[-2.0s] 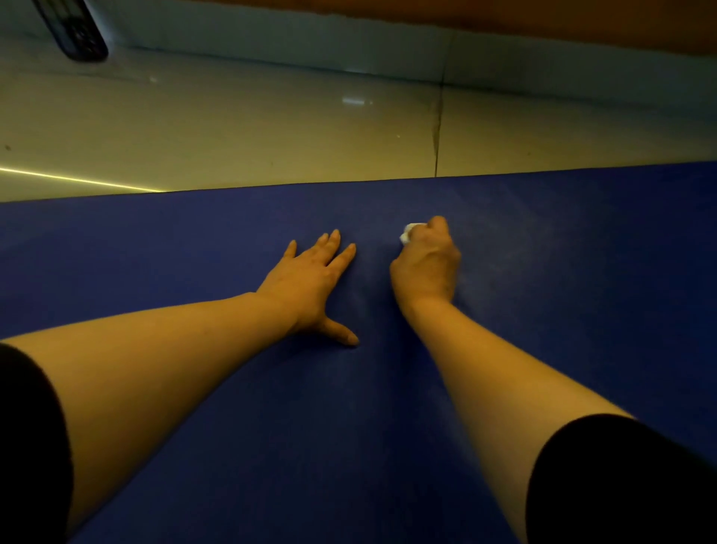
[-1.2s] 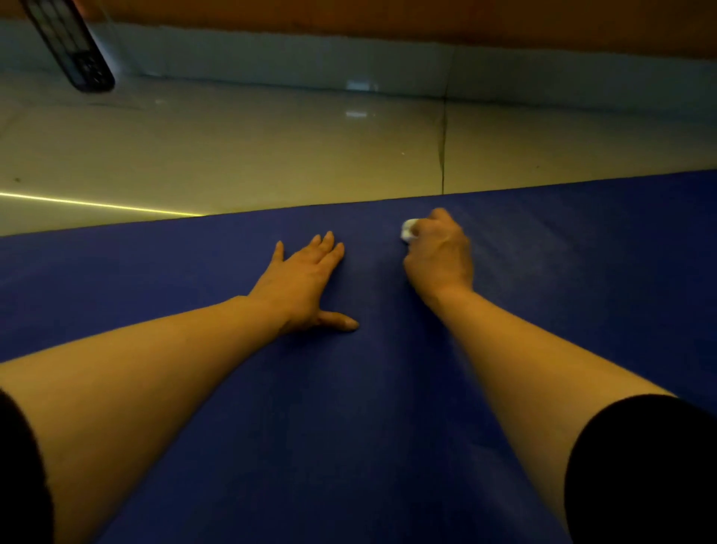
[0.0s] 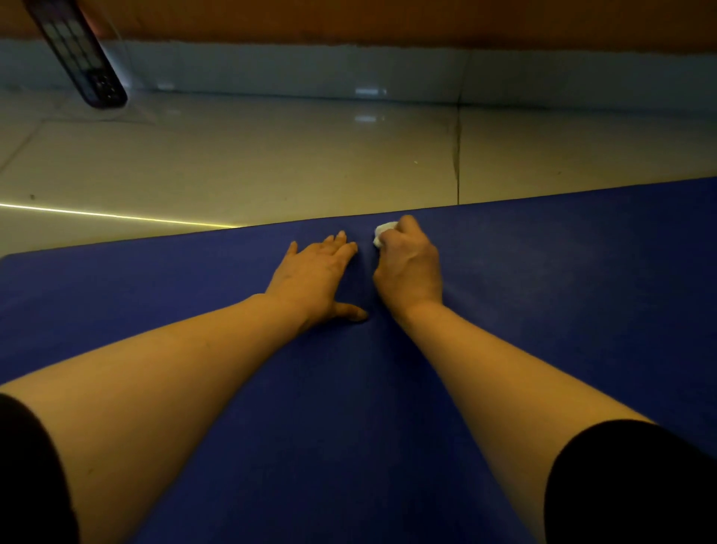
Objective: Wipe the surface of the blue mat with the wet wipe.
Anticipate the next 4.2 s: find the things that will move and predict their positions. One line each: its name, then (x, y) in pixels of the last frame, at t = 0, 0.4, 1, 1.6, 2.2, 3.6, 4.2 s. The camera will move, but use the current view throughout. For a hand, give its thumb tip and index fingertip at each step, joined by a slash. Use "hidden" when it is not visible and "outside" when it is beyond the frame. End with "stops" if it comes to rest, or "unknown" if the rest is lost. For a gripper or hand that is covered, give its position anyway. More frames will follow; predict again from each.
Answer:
crumpled white wet wipe: (383, 232) (410, 206) (303, 220) (319, 234) (368, 239) (360, 315) (410, 326)
left hand: (369, 313)/(358, 235) (350, 324)/(350, 242) (302, 347)/(289, 250) (300, 345)/(289, 250) (299, 344)/(288, 251) (299, 419)/(294, 315) (298, 417)/(295, 314)
right hand: (388, 242)/(381, 234) (415, 219)/(414, 212) (307, 227)/(307, 224) (328, 242)/(326, 234) (376, 250)/(373, 228) (374, 330)/(363, 317) (420, 342)/(411, 337)

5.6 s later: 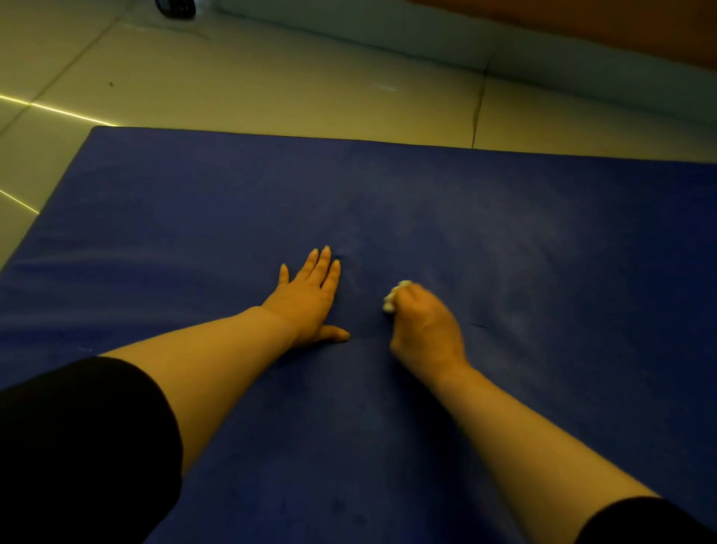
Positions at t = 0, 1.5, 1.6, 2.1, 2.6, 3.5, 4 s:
crumpled white wet wipe: (392, 297) (403, 377) (437, 377) (436, 412) (453, 429) (417, 494) (438, 526)
left hand: (347, 334)/(335, 257) (347, 432)/(348, 379) (343, 441)/(346, 387) (352, 487)/(338, 418) (352, 523)/(337, 436) outside/(338, 462) outside/(343, 480)
right hand: (400, 319)/(393, 314) (409, 386)/(408, 379) (445, 389)/(445, 381) (444, 423)/(443, 415) (462, 440)/(462, 430) (427, 512)/(423, 496) outside/(442, 524)

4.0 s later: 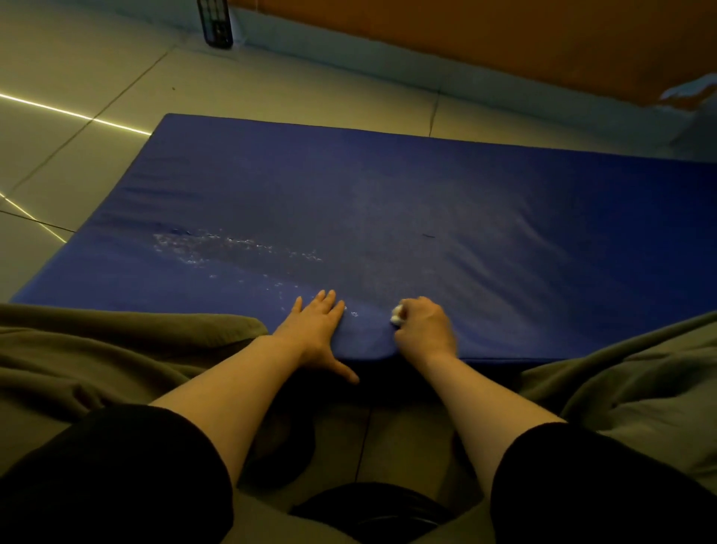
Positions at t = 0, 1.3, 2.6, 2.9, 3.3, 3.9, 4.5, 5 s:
crumpled white wet wipe: (398, 315) (443, 327) (423, 300) (385, 302) (367, 296) (377, 288) (405, 274) (390, 265)
left hand: (355, 375)/(343, 296) (428, 347)/(410, 283) (352, 309)/(346, 280) (353, 311)/(347, 282) (353, 309)/(346, 281) (354, 309)/(348, 287) (357, 308)/(338, 263) (355, 314)/(346, 247)
right hand: (403, 321)/(401, 318) (450, 333)/(449, 332) (427, 304)/(430, 302) (392, 310)/(392, 306) (371, 298)/(373, 298) (383, 293)/(382, 290) (410, 277)/(409, 276) (396, 270)/(391, 268)

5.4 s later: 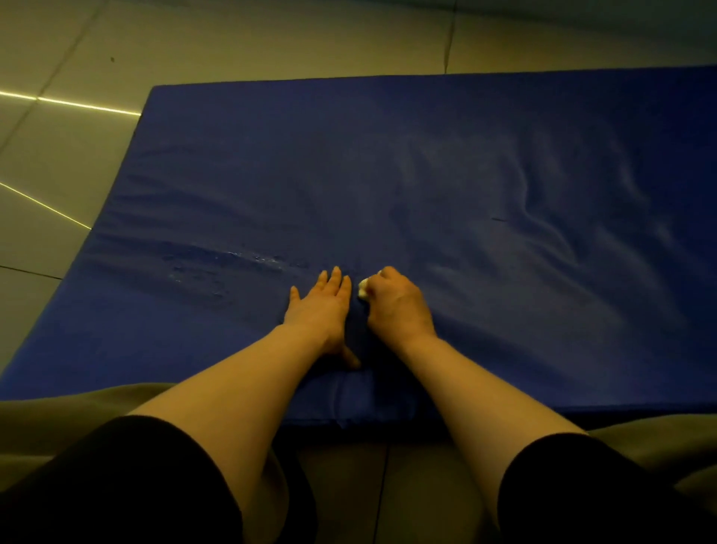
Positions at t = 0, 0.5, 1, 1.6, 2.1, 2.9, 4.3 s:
crumpled white wet wipe: (364, 288) (366, 270) (364, 258) (406, 226) (401, 202) (340, 203) (346, 140)
left hand: (357, 363)/(345, 271) (358, 364)/(347, 270) (358, 363)/(348, 270) (366, 346)/(348, 273) (351, 291)/(336, 204) (325, 221)/(341, 153) (330, 183)/(337, 132)
right hand: (373, 292)/(367, 289) (373, 271)/(371, 268) (369, 259)/(367, 254) (415, 235)/(411, 227) (410, 212)/(402, 204) (347, 210)/(347, 203) (351, 155)/(347, 152)

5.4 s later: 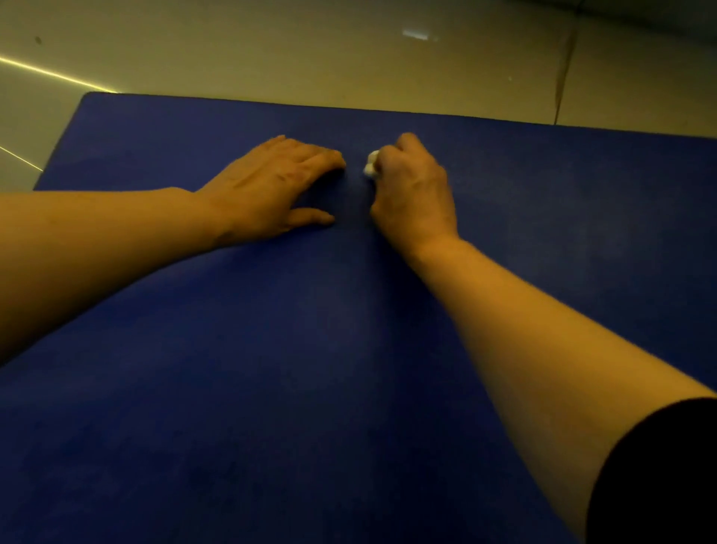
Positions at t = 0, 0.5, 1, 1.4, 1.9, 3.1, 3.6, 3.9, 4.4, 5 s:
crumpled white wet wipe: (371, 165) (386, 154) (413, 111) (316, 110) (293, 125) (374, 181) (391, 222) (305, 263) (344, 294) (419, 339)
left hand: (333, 217)/(342, 152) (329, 221)/(316, 128) (307, 225)/(309, 126) (302, 225)/(290, 125) (303, 224)/(289, 126) (269, 283)/(275, 175) (268, 325)/(275, 229) (273, 334)/(274, 231) (273, 339)/(272, 259) (292, 445)/(284, 321)
right hand: (380, 165)/(381, 163) (398, 162)/(392, 156) (421, 115)/(419, 114) (314, 109)/(319, 106) (292, 125)/(294, 121) (377, 191)/(372, 181) (396, 238)/(391, 225) (315, 285)/(309, 269) (355, 316)/(343, 292) (431, 356)/(432, 330)

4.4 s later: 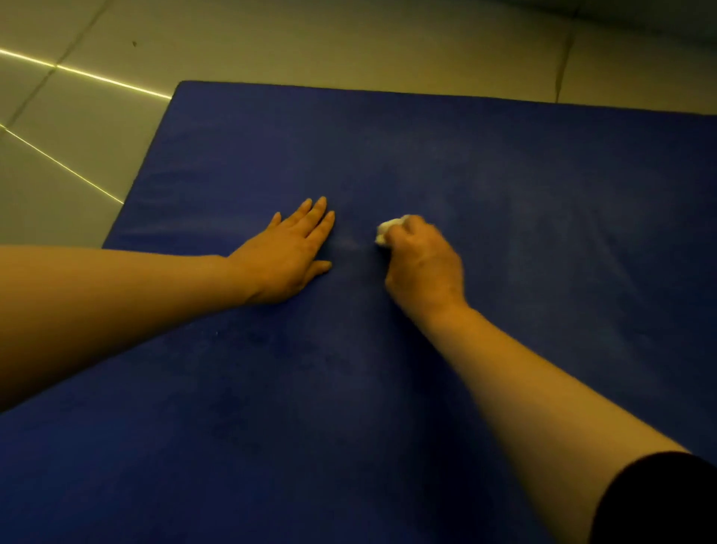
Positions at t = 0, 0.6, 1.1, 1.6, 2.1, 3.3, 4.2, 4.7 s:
crumpled white wet wipe: (387, 231) (446, 262) (423, 285) (438, 312) (448, 349) (329, 473) (376, 526) outside
left hand: (330, 266)/(329, 206) (347, 344)/(339, 253) (348, 345)/(338, 254) (337, 397)/(330, 296) (328, 438)/(314, 363) (326, 518)/(323, 435) outside/(313, 472) outside/(312, 491)
right hand: (396, 246)/(385, 230) (456, 274)/(456, 256) (433, 287)/(436, 282) (446, 320)/(449, 312) (456, 357)/(458, 348) (327, 481)/(338, 473) (382, 537)/(391, 510) outside

